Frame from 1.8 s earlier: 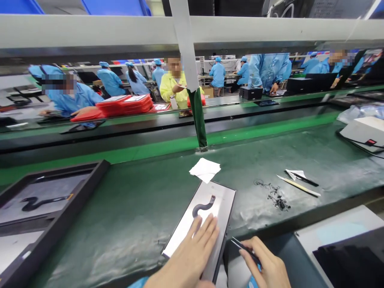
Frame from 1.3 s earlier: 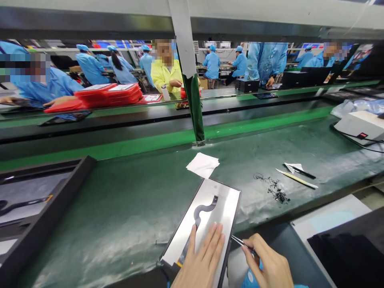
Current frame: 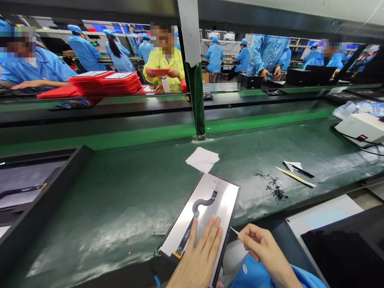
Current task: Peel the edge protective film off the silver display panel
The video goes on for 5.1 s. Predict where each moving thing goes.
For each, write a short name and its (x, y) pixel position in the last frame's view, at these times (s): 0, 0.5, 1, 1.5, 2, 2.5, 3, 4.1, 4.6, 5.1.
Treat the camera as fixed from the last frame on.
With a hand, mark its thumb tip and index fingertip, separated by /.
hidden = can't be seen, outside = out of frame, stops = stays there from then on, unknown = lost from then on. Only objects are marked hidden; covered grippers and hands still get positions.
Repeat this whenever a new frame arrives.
metal tweezers: (237, 232) (240, 235) (237, 234) (236, 233) (236, 231) (241, 226) (245, 233) (258, 213) (264, 198) (270, 189)
left hand: (213, 274)/(222, 231) (210, 269)/(222, 230) (211, 271)/(222, 231) (212, 272)/(222, 231) (212, 270)/(223, 230) (211, 270)/(222, 231) (212, 270)/(222, 230) (208, 269)/(224, 229) (209, 269)/(224, 229) (211, 266)/(224, 228)
right hand: (237, 232)/(243, 245) (243, 237)/(240, 241) (243, 235)/(240, 243) (238, 233)/(242, 245) (237, 232)/(241, 243) (241, 227)/(247, 239) (246, 235)/(251, 249) (261, 214)/(263, 227) (265, 199)/(267, 210) (270, 187)/(274, 197)

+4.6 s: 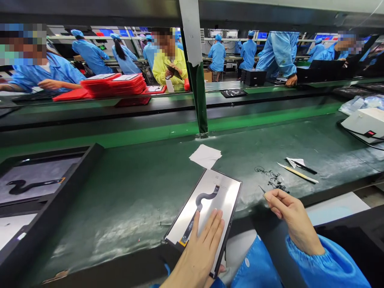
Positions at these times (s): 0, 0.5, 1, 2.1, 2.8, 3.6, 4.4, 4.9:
metal tweezers: (264, 191) (270, 183) (275, 172) (285, 160) (239, 237) (233, 241) stops
left hand: (212, 258)/(226, 221) (214, 256)/(225, 220) (216, 255)/(226, 222) (219, 260)/(227, 221) (221, 229)/(226, 238) (224, 219)/(223, 224) (213, 238)/(217, 246) (202, 257)/(221, 234)
right hand: (265, 192)/(268, 203) (269, 181)/(274, 191) (274, 173)/(279, 181) (281, 163)/(287, 170) (237, 234)/(240, 245) (234, 244)/(235, 251) (238, 243)/(234, 257) (236, 243)/(236, 254)

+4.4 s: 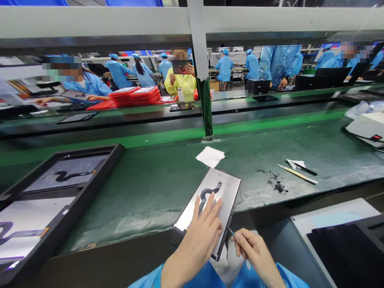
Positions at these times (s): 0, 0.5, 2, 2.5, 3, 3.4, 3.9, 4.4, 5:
silver display panel: (208, 210) (210, 209) (209, 210) (211, 205) (215, 199) (215, 199) (215, 207) stops
metal tweezers: (232, 233) (234, 231) (266, 198) (265, 197) (275, 198) (284, 209) (250, 231) (238, 231) (237, 230)
left hand: (214, 226)/(218, 234) (204, 245)/(222, 223) (198, 250)/(223, 223) (214, 241)/(225, 217) (265, 190)/(259, 192) (270, 178)/(269, 178) (234, 182)/(233, 170) (224, 252)/(225, 216) (222, 247)/(224, 215)
right hand: (236, 231)/(233, 247) (234, 231)/(235, 244) (267, 200)/(265, 206) (265, 200)/(264, 202) (271, 197)/(268, 197) (283, 211)/(281, 212) (250, 234)/(247, 233) (240, 234)/(236, 235) (239, 230)/(238, 240)

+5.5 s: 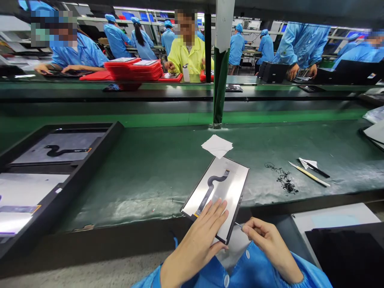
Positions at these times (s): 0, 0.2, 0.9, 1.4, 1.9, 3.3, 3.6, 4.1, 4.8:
metal tweezers: (241, 226) (242, 227) (253, 222) (265, 213) (282, 206) (317, 189) (322, 191) (305, 191) (277, 187)
left hand: (223, 240)/(231, 211) (223, 240)/(231, 211) (224, 241)/(232, 211) (225, 241)/(231, 211) (225, 240)/(231, 211) (226, 242)/(231, 212) (225, 244)/(231, 211) (222, 235)/(227, 245) (221, 233)/(225, 245)
right hand: (242, 224)/(246, 237) (244, 225)/(247, 238) (256, 221)/(257, 235) (269, 214)/(268, 226) (285, 205)/(285, 217) (319, 195)/(315, 198) (325, 195)/(319, 197) (308, 195)/(305, 203) (280, 189)/(277, 198)

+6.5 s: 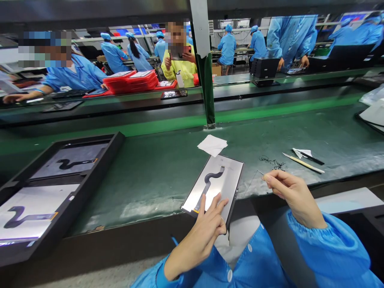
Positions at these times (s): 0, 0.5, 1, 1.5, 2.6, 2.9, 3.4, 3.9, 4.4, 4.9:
silver display panel: (214, 191) (213, 191) (213, 189) (214, 190) (214, 189) (214, 189) (214, 188) (214, 189) (224, 200) (224, 200)
metal tweezers: (262, 174) (251, 181) (234, 188) (234, 189) (233, 189) (234, 189) (234, 190) (235, 191) (281, 187) (304, 210)
left hand: (215, 224)/(220, 238) (219, 228)/(223, 237) (218, 229)/(226, 234) (216, 228)/(222, 236) (214, 229)/(217, 238) (213, 230)/(215, 238) (212, 230)/(214, 239) (208, 234)/(210, 243) (244, 175)/(242, 181) (271, 158)/(282, 149)
right hand: (264, 175)/(264, 184) (253, 181)/(252, 189) (234, 189)/(230, 191) (234, 189)/(230, 190) (234, 189)/(230, 191) (234, 189)/(230, 192) (234, 189)/(230, 192) (233, 189)/(229, 192) (283, 188)/(277, 190) (309, 215)/(300, 215)

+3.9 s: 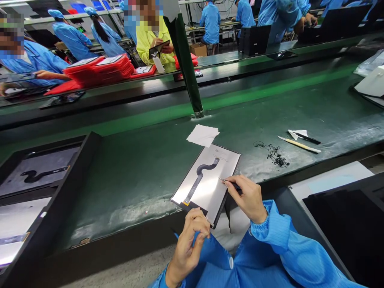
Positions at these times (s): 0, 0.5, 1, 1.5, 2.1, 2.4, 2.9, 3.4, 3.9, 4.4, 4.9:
silver display panel: (207, 183) (217, 197) (217, 197) (206, 185) (211, 180) stops
metal tweezers: (229, 182) (278, 174) (301, 194) (239, 207) (245, 222) (249, 220) (246, 219) (244, 219) (244, 218) (247, 214) (246, 219)
left hand: (203, 233)/(207, 240) (237, 167)/(235, 174) (266, 144)/(277, 132) (201, 230)/(204, 224) (228, 219)/(230, 214) (231, 217)/(233, 211) stops
right hand: (227, 181)/(224, 185) (280, 175)/(273, 176) (307, 199)/(297, 199) (240, 213)/(236, 208) (247, 225)/(242, 224) (251, 225)/(247, 224) (251, 225)/(244, 223) (251, 223)/(244, 223) (251, 222)/(245, 223) (249, 215)/(248, 224) (252, 220)/(248, 223)

